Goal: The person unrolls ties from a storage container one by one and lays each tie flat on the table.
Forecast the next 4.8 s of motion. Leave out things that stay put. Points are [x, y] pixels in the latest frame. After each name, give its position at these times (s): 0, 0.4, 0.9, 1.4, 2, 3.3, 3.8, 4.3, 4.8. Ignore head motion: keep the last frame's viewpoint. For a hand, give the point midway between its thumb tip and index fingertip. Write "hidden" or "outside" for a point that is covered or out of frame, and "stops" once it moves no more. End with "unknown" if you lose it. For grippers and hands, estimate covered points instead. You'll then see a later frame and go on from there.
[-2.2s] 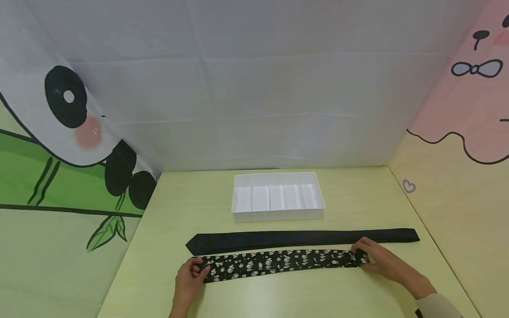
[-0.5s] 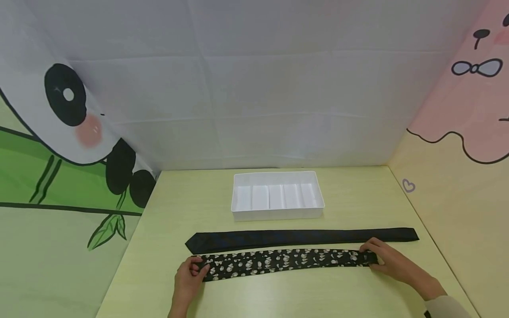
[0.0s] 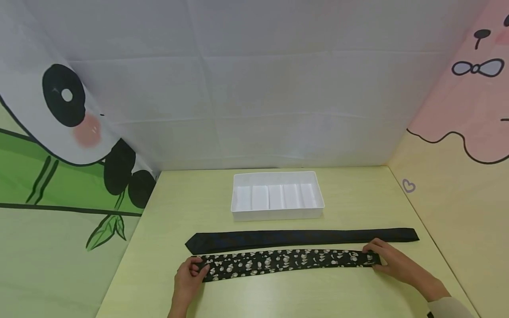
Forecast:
right hand: [358, 259] [362, 260] [367, 259] [370, 259] [374, 258] [384, 258] [387, 258] [389, 259] [394, 259]

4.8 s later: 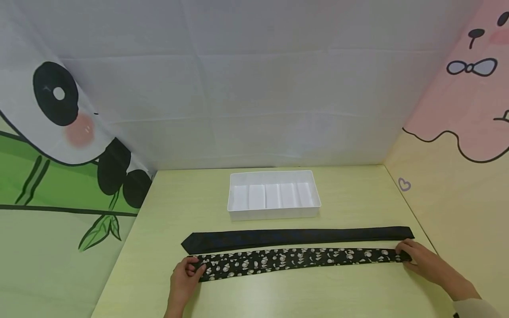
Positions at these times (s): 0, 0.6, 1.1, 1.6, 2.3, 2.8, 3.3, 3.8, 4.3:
right hand: [390, 257] [393, 257] [398, 257] [403, 255] [408, 254] [414, 255] stops

